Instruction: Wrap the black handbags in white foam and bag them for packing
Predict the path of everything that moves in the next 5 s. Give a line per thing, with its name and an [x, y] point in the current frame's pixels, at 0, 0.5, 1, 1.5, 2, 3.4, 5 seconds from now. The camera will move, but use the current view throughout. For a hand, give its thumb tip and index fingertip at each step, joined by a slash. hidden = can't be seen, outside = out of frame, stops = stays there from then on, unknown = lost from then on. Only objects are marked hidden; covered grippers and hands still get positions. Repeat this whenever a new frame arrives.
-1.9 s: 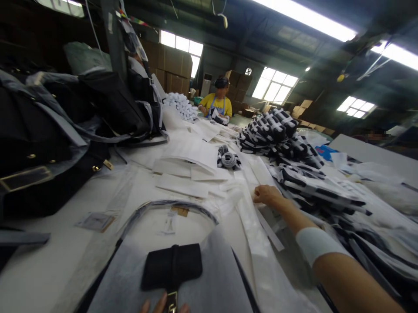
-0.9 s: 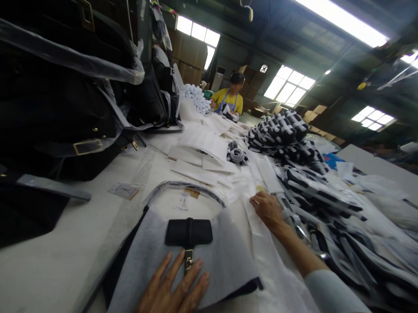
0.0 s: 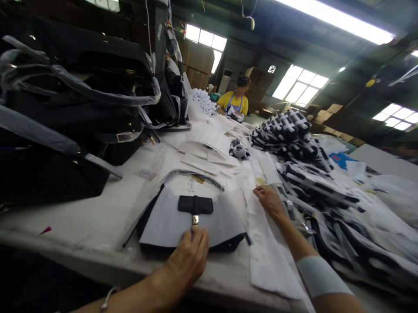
black handbag with thin foam cover: [194, 217] [194, 214] [191, 203] [157, 168] [181, 173] [191, 217] [192, 211]
long translucent wrapping strip: [260, 204] [268, 196] [319, 177] [255, 221] [199, 226] [198, 178] hidden
left hand: [206, 246]/[208, 232] [207, 238]/[207, 237] [192, 223]/[199, 218] [145, 176]/[141, 179] [163, 187]/[162, 191] [192, 241]/[202, 231] unknown
right hand: [255, 191]/[255, 192] [275, 187]/[274, 189] [335, 152]/[333, 154] [252, 180]/[254, 185] [221, 208]/[219, 205] [205, 175]/[204, 179] [227, 164]/[222, 160]

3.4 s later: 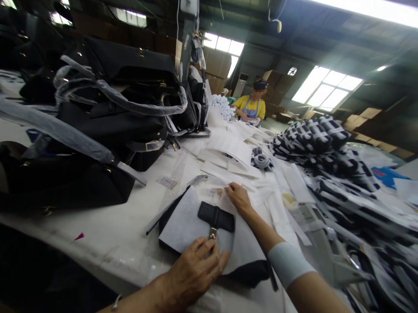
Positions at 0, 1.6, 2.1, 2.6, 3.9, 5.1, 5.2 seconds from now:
long translucent wrapping strip: [219, 189] hidden hidden hidden hidden [209, 305] [209, 305]
white rectangular foam pad: [242, 170] [242, 170] [239, 166] [253, 157] [216, 236] [219, 237] [218, 238]
right hand: [227, 186]/[226, 191] [250, 174]/[243, 170] [251, 170]/[243, 164] [261, 172]/[262, 171] [234, 253]/[220, 230] [238, 264]/[220, 239] [239, 264]/[223, 240]

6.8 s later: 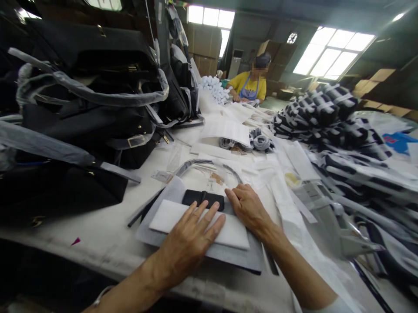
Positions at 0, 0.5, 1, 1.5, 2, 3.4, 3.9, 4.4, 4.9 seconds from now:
long translucent wrapping strip: hidden hidden [224, 184] [244, 183] [227, 246] [232, 264] [232, 284] [231, 281] [230, 285]
left hand: [203, 239]/[225, 221] [220, 277]/[229, 230] [221, 280]/[229, 229] [220, 278]/[229, 230] [221, 262]/[226, 232] [220, 262]/[231, 254] [220, 260]/[229, 257] stops
right hand: [227, 191]/[231, 206] [229, 195]/[231, 200] [225, 182]/[222, 183] [239, 187]/[236, 192] [240, 248]/[221, 229] [225, 308]/[209, 296] outside outside outside

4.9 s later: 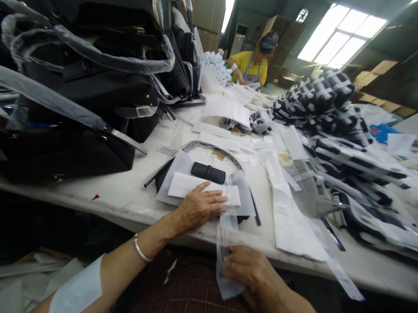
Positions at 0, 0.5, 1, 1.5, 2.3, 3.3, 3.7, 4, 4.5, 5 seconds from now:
long translucent wrapping strip: [228, 231] [227, 232] [226, 237] [225, 240] [224, 232] [230, 194] [230, 182] [227, 212] [227, 228] [234, 156]
right hand: [233, 278]/[226, 289] [229, 205]/[224, 208] [233, 222]/[227, 219] [230, 216]/[228, 220] [233, 261]/[219, 259] [229, 175]/[230, 181] [234, 180]/[239, 184] [259, 251]/[263, 258] [238, 215]/[225, 213] [239, 138]/[237, 142]

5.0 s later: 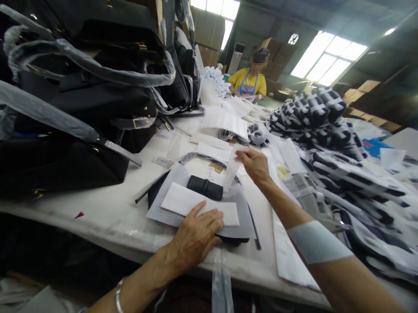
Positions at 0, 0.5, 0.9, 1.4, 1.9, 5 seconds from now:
long translucent wrapping strip: [232, 170] [231, 163] [227, 238] [224, 240] [222, 243] [226, 198]
left hand: [221, 238]/[225, 227] [221, 236]/[224, 227] [218, 234]/[226, 223] [208, 236]/[225, 233] [216, 235]/[227, 229] unknown
right hand: [237, 152]/[235, 155] [234, 138]/[233, 142] [232, 246]/[220, 244] [227, 285]/[219, 266] [225, 234]/[224, 234] [285, 159]/[288, 159]

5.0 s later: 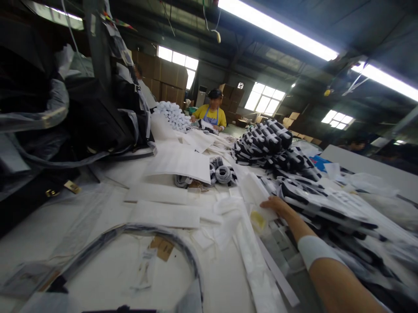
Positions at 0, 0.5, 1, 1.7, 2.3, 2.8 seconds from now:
black handbag with thin foam cover: [121, 300] [121, 300] [121, 300] outside outside outside
long translucent wrapping strip: [191, 300] [191, 300] outside outside outside outside
second white foam pad: [259, 191] [261, 186] [264, 176] hidden hidden hidden

